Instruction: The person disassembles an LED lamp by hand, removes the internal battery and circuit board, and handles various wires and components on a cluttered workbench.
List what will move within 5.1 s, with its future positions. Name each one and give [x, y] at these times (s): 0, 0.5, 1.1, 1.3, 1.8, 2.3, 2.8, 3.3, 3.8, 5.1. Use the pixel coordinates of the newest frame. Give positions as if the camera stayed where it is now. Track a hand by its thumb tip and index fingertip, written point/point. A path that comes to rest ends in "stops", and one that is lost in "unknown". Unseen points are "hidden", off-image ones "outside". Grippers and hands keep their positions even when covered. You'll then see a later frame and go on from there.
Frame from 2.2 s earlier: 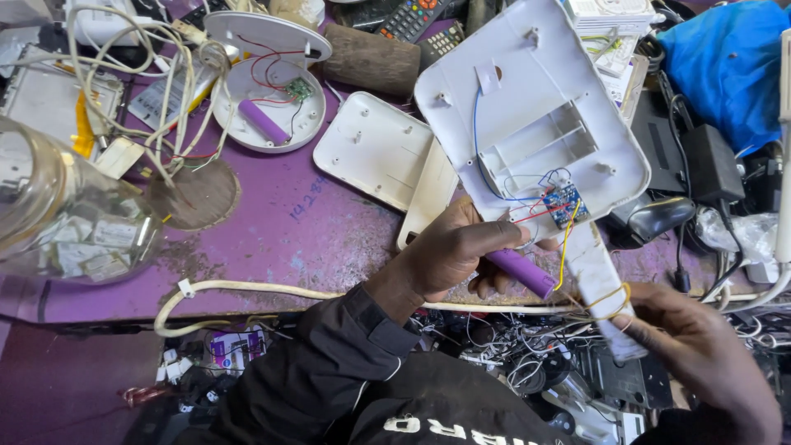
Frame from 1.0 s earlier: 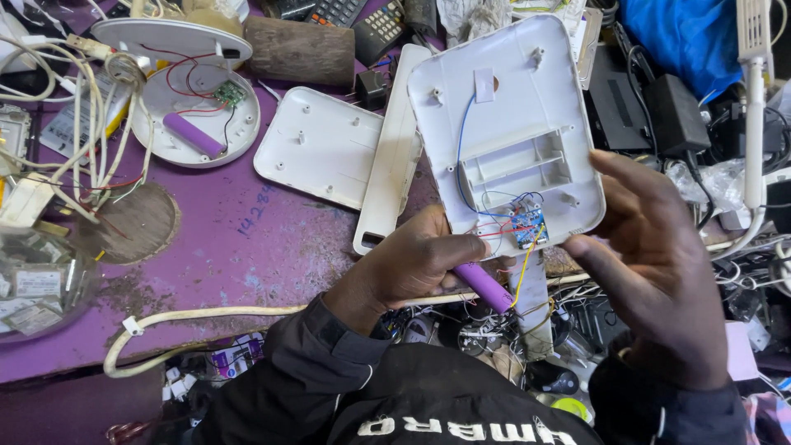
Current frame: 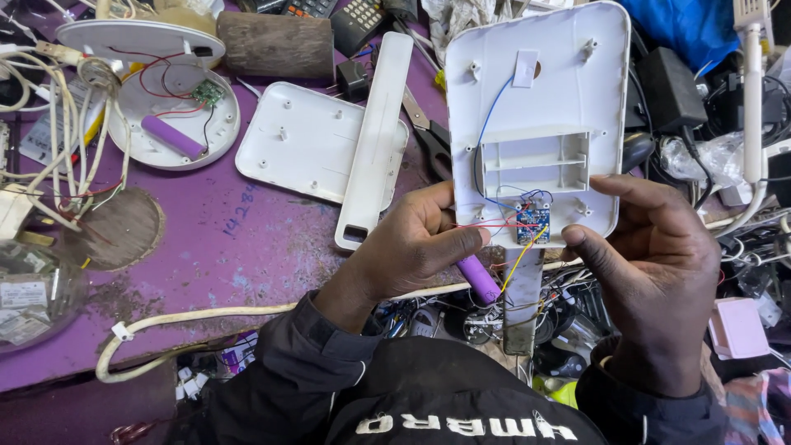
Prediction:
white LED lamp with open base and long arm: [535, 131] [530, 146] [534, 151] [532, 151] [529, 151] [526, 151] [523, 152] [521, 154] [530, 162] [513, 172]
purple cylindrical battery with red and yellow wires: [477, 276] [477, 282] [480, 288] [483, 289] [482, 289] [483, 291] [482, 291] [488, 291] [492, 296] [480, 307]
left hand: [485, 234]/[502, 204] [482, 235]/[500, 214] [486, 239]/[502, 227] [488, 241]/[507, 224] [490, 242]/[507, 224] [487, 245]/[502, 231] [488, 243]/[507, 222] [484, 243]/[495, 230] [490, 255]/[506, 222] [482, 262]/[499, 236]
right hand: [566, 231]/[602, 182] [550, 226]/[564, 184] [568, 200]/[565, 192] [578, 198]/[571, 197] [577, 199]/[572, 203] [575, 202]/[566, 207] [556, 216]/[552, 194] [523, 215]/[542, 198] [536, 218]/[546, 207] [557, 213]/[561, 215]

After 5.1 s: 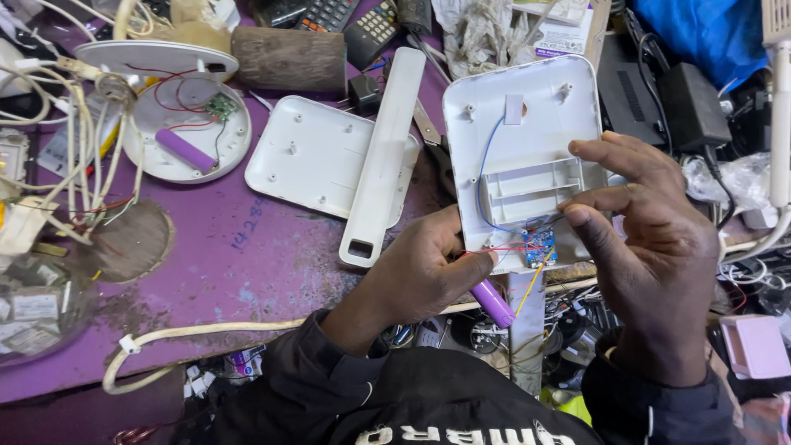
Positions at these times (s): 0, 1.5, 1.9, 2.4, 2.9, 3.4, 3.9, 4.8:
white LED lamp with open base and long arm: [525, 168] [533, 162] [527, 154] [565, 132] [576, 121] [551, 114] [540, 108] [518, 113]
purple cylindrical battery with red and yellow wires: [491, 300] [487, 303] [486, 287] [489, 264] [514, 246] [515, 236] [505, 231] [455, 213]
left hand: [493, 256]/[510, 231] [492, 254]/[512, 224] [496, 238]/[513, 211] [492, 231]/[497, 203] [483, 218]/[482, 212] [457, 195]/[453, 150] [490, 244]/[483, 215] [445, 204]/[456, 177]
right hand: [569, 208]/[573, 211] [595, 272]/[640, 198] [540, 277]/[567, 210] [550, 222]/[556, 201] [558, 214]/[555, 185] [544, 208]/[534, 185] [539, 203]/[533, 167] [514, 201]/[511, 182]

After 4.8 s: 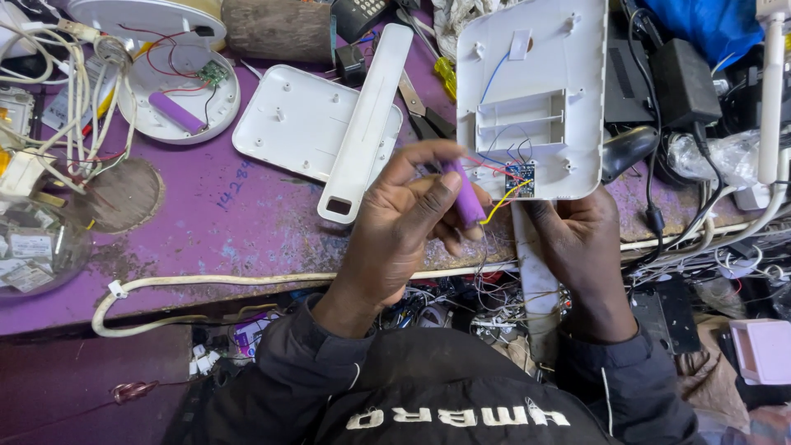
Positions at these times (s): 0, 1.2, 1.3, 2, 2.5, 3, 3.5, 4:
white LED lamp with open base and long arm: [529, 101] [516, 115] [517, 115] [515, 122] [515, 124] [514, 124] [510, 125] [496, 145]
purple cylindrical battery with red and yellow wires: [462, 193] [471, 163] [471, 162] [495, 135] [489, 138] [485, 152] [477, 158] [485, 185]
left hand: [452, 183]/[465, 158] [485, 181]/[474, 145] [485, 176]/[474, 142] [508, 144]/[515, 109] [496, 152]/[512, 120] [492, 163]/[505, 142] [500, 174]/[506, 142] [527, 184]/[530, 171]
right hand: [522, 188]/[520, 170] [520, 196]/[520, 174] [520, 194]/[520, 170] [524, 197]/[517, 181] [523, 199]/[519, 181] [521, 201]/[517, 181] [521, 202]/[517, 185] [512, 232]/[502, 228]

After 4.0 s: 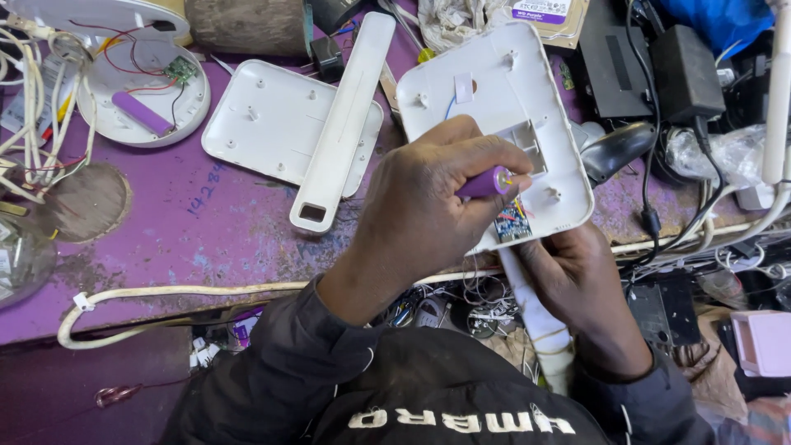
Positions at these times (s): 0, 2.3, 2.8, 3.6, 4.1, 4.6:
white LED lamp with open base and long arm: [497, 138] hidden hidden [461, 170] [457, 143] [465, 124]
purple cylindrical battery with red and yellow wires: [483, 184] hidden hidden [453, 191] [434, 166] [434, 189]

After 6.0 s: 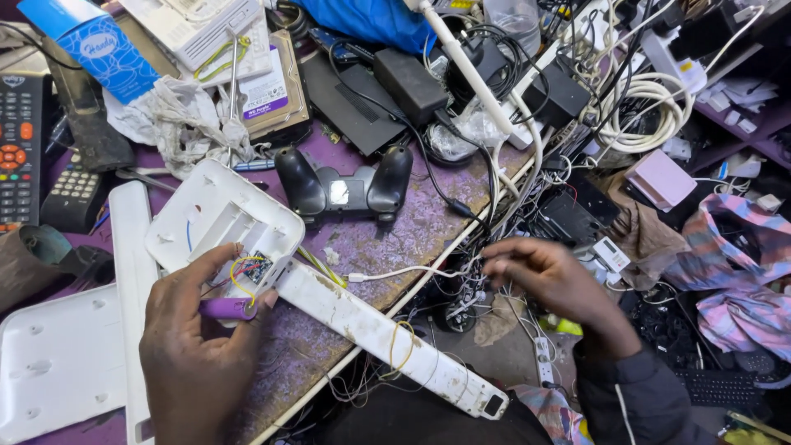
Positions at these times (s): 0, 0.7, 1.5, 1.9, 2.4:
thin white USB charging cable: [442, 273] [442, 273] [442, 273] [442, 273] [525, 295]
right hand: [500, 268]/[483, 260] [556, 142]/[560, 148] [570, 194]/[568, 190] [521, 205]/[531, 186] [585, 209]/[571, 182]

